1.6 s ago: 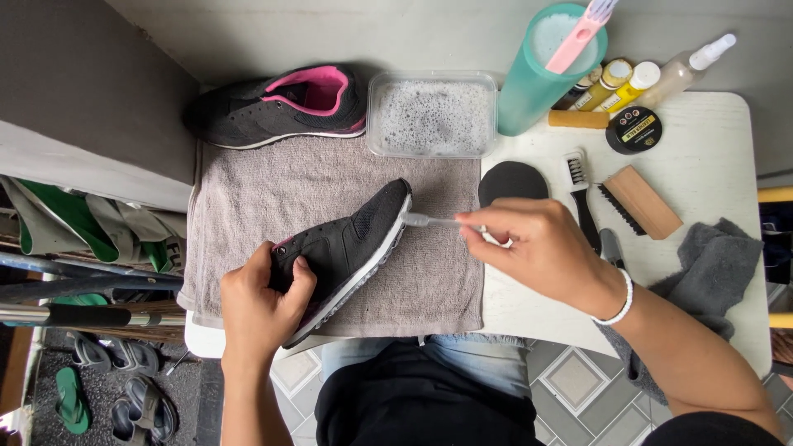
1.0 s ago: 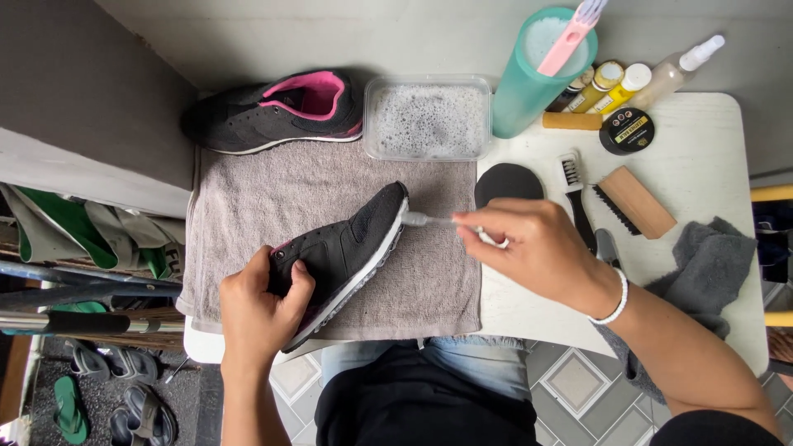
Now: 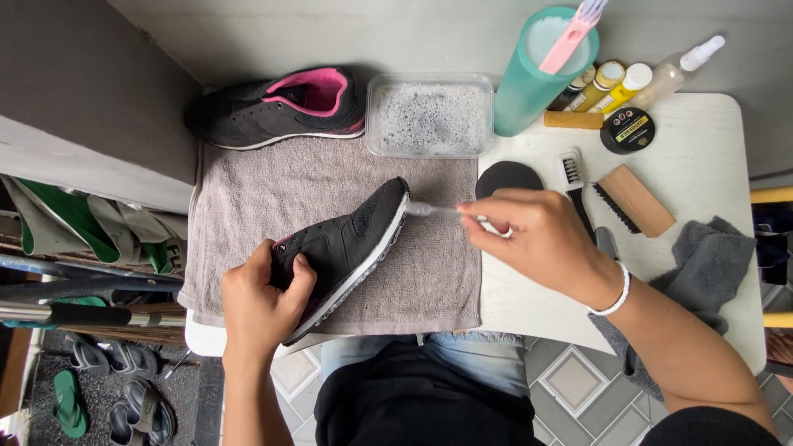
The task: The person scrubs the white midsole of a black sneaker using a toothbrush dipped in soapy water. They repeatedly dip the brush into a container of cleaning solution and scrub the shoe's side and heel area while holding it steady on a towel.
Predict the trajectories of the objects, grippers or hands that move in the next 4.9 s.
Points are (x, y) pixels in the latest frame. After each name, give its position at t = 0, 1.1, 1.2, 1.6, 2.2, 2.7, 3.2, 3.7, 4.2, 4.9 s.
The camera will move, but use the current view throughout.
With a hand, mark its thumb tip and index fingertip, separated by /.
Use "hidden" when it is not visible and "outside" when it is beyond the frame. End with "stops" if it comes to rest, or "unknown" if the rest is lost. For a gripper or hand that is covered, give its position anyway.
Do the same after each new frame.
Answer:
clear toothbrush: (455, 213) (447, 229) (457, 204) (447, 234) (458, 205) (459, 209) (450, 226) (443, 237) (446, 236) (451, 224)
left hand: (295, 260)/(285, 273) (297, 260)/(284, 273) (297, 261)/(286, 275) (297, 261)/(285, 275) (297, 261)/(285, 274) (297, 262)/(286, 276) (296, 260)/(284, 276) (299, 261)/(285, 274) (299, 260)/(285, 275) (299, 258)/(272, 284)
right hand: (469, 218)/(461, 216) (465, 233)/(451, 234) (473, 211)/(464, 210) (461, 236)/(449, 238) (471, 210)/(465, 211) (470, 216)/(463, 215) (462, 232)/(454, 231) (458, 240)/(448, 241) (460, 243)/(449, 241) (463, 230)/(454, 220)

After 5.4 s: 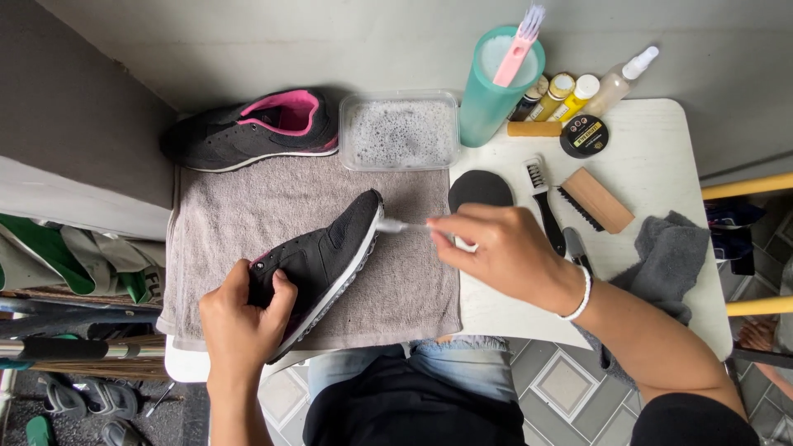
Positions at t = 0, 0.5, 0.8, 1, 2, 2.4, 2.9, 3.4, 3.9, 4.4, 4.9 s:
clear toothbrush: (426, 228) (427, 224) (424, 228) (426, 222) (420, 232) (424, 227) (424, 227) (423, 231) (419, 239) stops
left hand: (280, 275)/(252, 303) (277, 276)/(263, 292) stops
right hand: (437, 233)/(428, 226) (439, 228)/(431, 229) (437, 233)/(428, 232) (439, 228)/(431, 227) (434, 238)/(421, 235) (437, 229)/(429, 228) (434, 234)/(427, 232) (433, 237)/(425, 238) (432, 243)/(422, 243) stops

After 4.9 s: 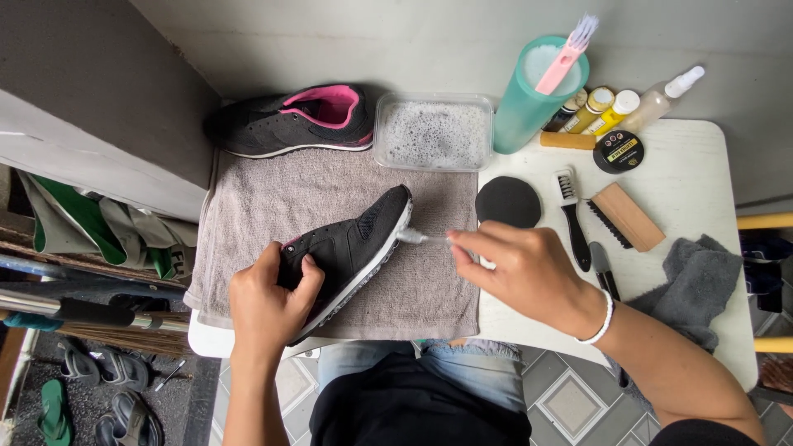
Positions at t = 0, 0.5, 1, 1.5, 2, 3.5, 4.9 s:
clear toothbrush: (446, 239) (445, 241) (454, 228) (449, 236) (436, 251) (451, 219) (429, 186)
left hand: (304, 262)/(289, 278) (303, 260)/(287, 278) (305, 261)/(288, 277) (304, 261)/(288, 277) (303, 261)/(287, 278) (302, 259)/(288, 276) (344, 287)/(340, 303)
right hand: (457, 245)/(450, 246) (456, 249)/(450, 249) (463, 236)/(459, 233) (459, 245)/(455, 242) (449, 257)/(443, 257) (462, 224)/(453, 220) (441, 200)/(432, 184)

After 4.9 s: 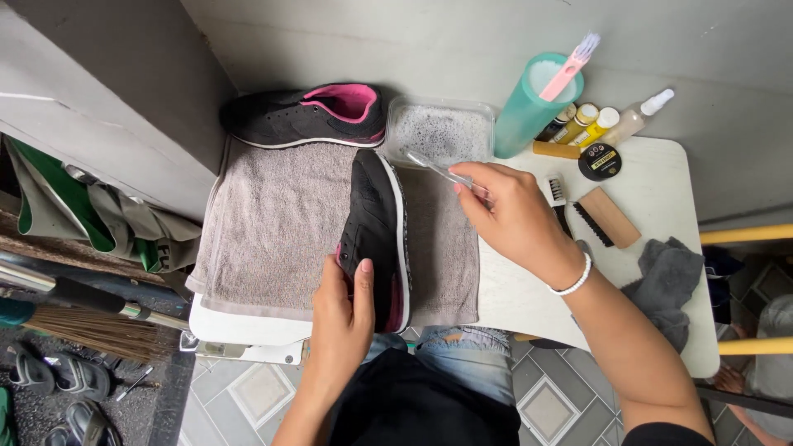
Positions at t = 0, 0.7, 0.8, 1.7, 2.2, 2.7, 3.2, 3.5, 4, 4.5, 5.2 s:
clear toothbrush: (449, 175) (406, 165) (407, 169) (409, 187) (416, 202) (419, 224) (418, 249) (417, 269) (441, 220) (409, 158) (411, 180)
right hand: (459, 188)/(451, 173) (418, 173)/(404, 166) (417, 175)/(403, 170) (426, 204)/(417, 192) (431, 227)/(423, 212) (433, 250)/(426, 230) (428, 279)/(421, 260) (428, 298)/(420, 279) (456, 240)/(439, 221) (425, 165)/(409, 158) (423, 193)/(412, 195)

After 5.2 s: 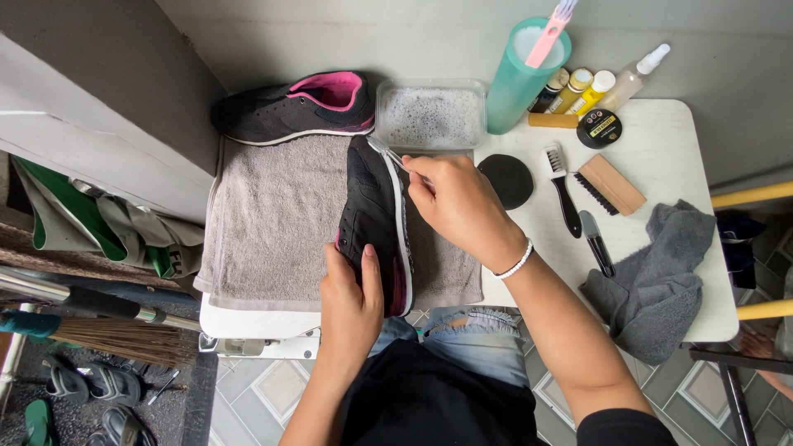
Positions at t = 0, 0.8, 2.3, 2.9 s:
clear toothbrush: (401, 162) (421, 226) (395, 158) (404, 173)
right hand: (415, 174)/(404, 177) (439, 248)/(427, 242) (409, 167)/(410, 183) (420, 191)/(415, 196)

